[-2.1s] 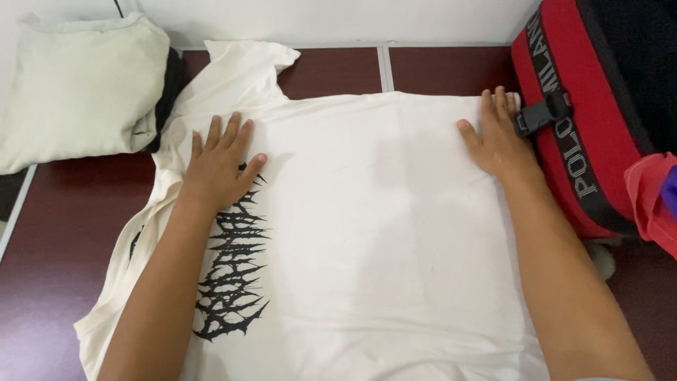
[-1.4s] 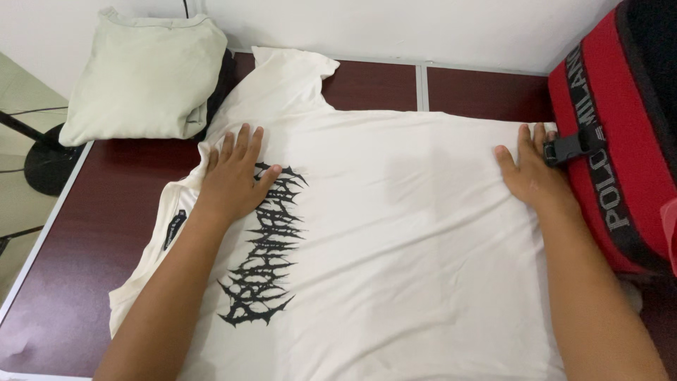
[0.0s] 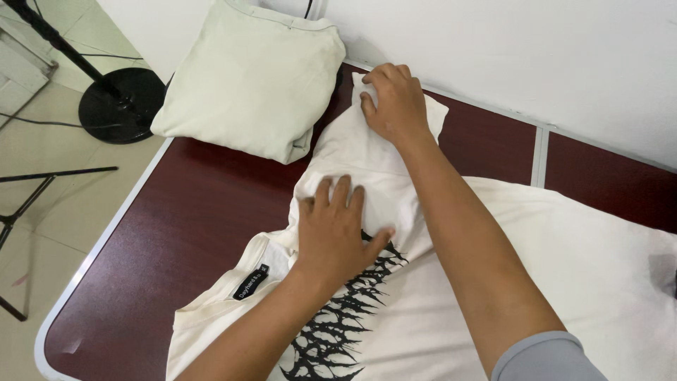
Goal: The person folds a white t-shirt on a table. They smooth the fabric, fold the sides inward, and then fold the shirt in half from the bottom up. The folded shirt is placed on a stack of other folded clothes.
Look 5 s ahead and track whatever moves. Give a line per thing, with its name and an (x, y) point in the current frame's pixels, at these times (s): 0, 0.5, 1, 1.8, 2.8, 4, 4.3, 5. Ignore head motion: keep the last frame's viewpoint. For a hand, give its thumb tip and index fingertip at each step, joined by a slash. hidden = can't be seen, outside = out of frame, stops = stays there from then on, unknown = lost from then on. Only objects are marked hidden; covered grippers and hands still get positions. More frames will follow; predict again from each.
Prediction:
white t-shirt with black print: (434, 296) (440, 287) (441, 289) (430, 312) stops
left hand: (385, 231)/(354, 190) (389, 189)/(376, 145) (393, 192)/(357, 142) (386, 184)/(347, 137) (411, 184)/(393, 134) (394, 253)/(387, 201) (341, 233)/(332, 181) (453, 245)/(448, 193)
right hand: (365, 98)/(367, 85) (366, 68)/(374, 73) (362, 92)/(362, 78) (381, 147)/(377, 114) (489, 242)/(499, 200) (579, 285)/(607, 249) (621, 289)/(657, 261) (496, 251)/(520, 214)

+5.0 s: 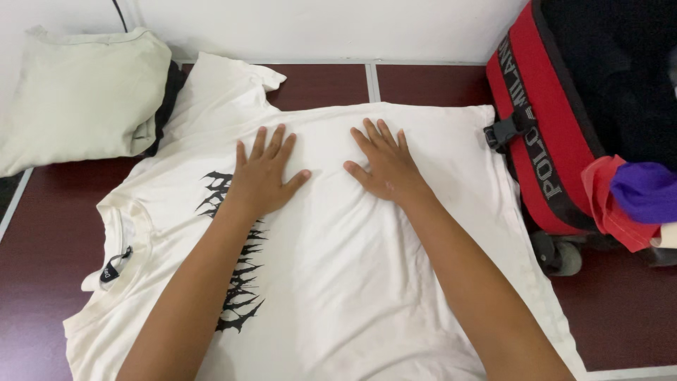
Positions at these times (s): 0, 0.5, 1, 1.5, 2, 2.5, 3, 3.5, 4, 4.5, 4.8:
left hand: (308, 172)/(290, 133) (233, 166)/(216, 130) (334, 182)/(314, 142) (316, 194)/(299, 156) (253, 180)/(232, 146) (241, 179)/(206, 144) (238, 181)/(207, 149) (236, 178)/(204, 145) (236, 179)/(206, 146) (381, 253)/(371, 196) (350, 276)/(345, 223)
right hand: (346, 164)/(356, 130) (431, 141)/(439, 112) (344, 174)/(357, 138) (375, 191)/(380, 151) (429, 158)/(446, 126) (394, 150)/(424, 116) (417, 152)/(427, 120) (360, 224)/(368, 174) (435, 213)/(453, 171) (364, 243)/(375, 188) (397, 249)/(403, 196)

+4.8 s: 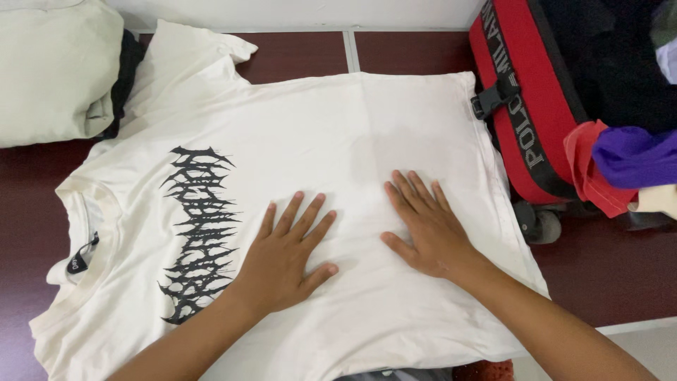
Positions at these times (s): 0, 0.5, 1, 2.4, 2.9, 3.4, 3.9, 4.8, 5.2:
left hand: (336, 266)/(330, 211) (216, 315)/(201, 257) (153, 256)/(126, 218) (200, 181)/(143, 145) (200, 181)/(144, 147) (192, 172)/(144, 141) (182, 166)/(135, 136) (170, 169)/(127, 138) (220, 154)/(186, 123)
right hand: (385, 236)/(391, 182) (442, 226)/(468, 183) (369, 210)/(377, 165) (175, 110)/(159, 79) (171, 104)/(156, 71) (178, 122)/(164, 82) (252, 180)/(244, 130) (367, 149)/(377, 114) (338, 153)/(345, 113)

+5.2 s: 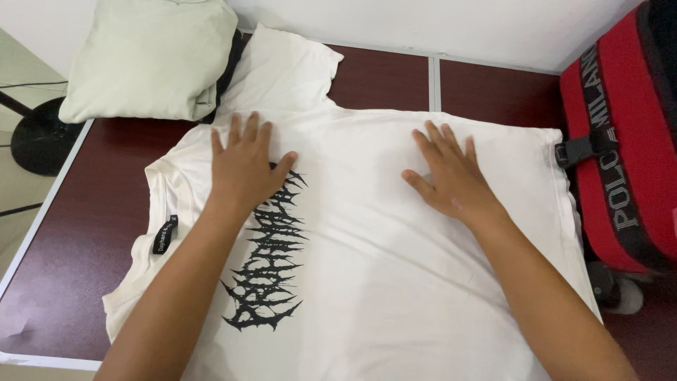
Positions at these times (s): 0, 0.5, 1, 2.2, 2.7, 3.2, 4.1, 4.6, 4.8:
white t-shirt with black print: (358, 246) (358, 246) (358, 246) (358, 246) (357, 230) (360, 235) (371, 261) (359, 266) (359, 254)
left hand: (292, 156)/(265, 122) (307, 161)/(284, 122) (275, 161)/(252, 127) (277, 81)/(281, 63) (279, 53)/(291, 43) (279, 56)/(278, 55) (170, 290)/(174, 276) (257, 240)/(244, 191) (259, 224)/(236, 176)
right hand: (407, 172)/(420, 133) (440, 159)/(452, 127) (494, 158)/(512, 131) (508, 151)/(514, 126) (510, 152)/(514, 123) (514, 145)/(517, 135) (561, 270)/(548, 256) (489, 261)/(493, 229) (471, 232)/(480, 198)

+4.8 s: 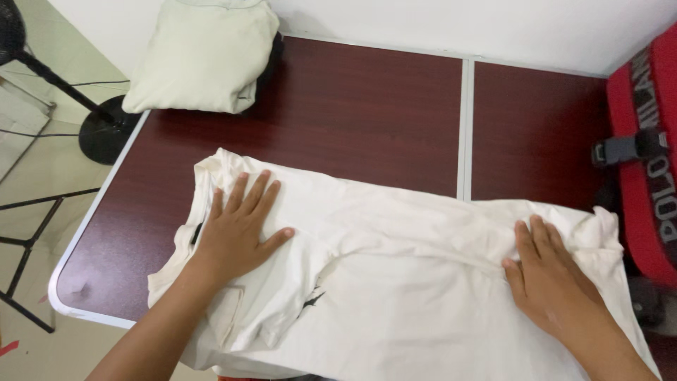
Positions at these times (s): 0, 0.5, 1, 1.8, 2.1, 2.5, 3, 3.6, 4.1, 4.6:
white t-shirt with black print: (386, 275) (386, 275) (383, 271) (399, 270) (401, 272) (398, 276) (413, 280) (403, 272) (402, 270) (398, 266)
left hand: (290, 232)/(272, 183) (283, 219)/(265, 173) (418, 233)/(417, 210) (425, 218)/(424, 214) (424, 219)/(424, 214) (422, 241)/(418, 236) (526, 240)/(522, 226) (612, 162)/(570, 157) (589, 174)/(572, 149) (583, 157)/(584, 148)
right hand: (509, 260)/(523, 225) (521, 219)/(522, 190) (577, 224)/(612, 217) (621, 213)/(624, 222) (641, 225)/(656, 232) (612, 255)/(640, 247) (595, 258)/(621, 249) (614, 274)/(613, 253) (620, 272)/(608, 253) (611, 270)/(609, 246)

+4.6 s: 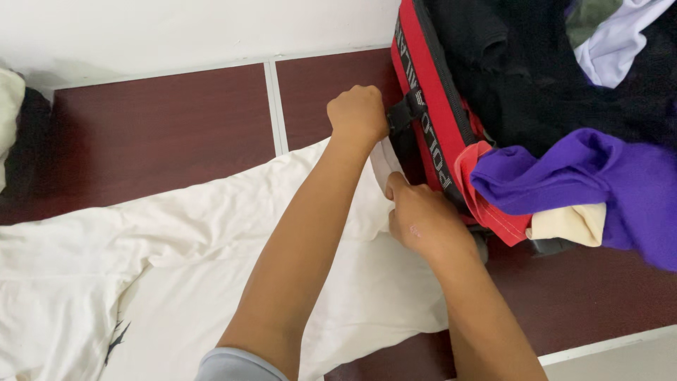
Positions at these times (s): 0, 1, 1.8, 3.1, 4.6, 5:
white t-shirt with black print: (222, 280) (205, 297) (146, 299) (85, 319) (121, 306) (90, 306)
left hand: (372, 123)/(371, 115) (325, 162)/(319, 150) (14, 311)/outside outside (168, 282)/(164, 272) (86, 263)/(57, 221)
right hand: (402, 215)/(398, 194) (377, 221)/(384, 213) (198, 331)/(192, 312) outside (360, 256)/(363, 245) (336, 203)/(342, 166)

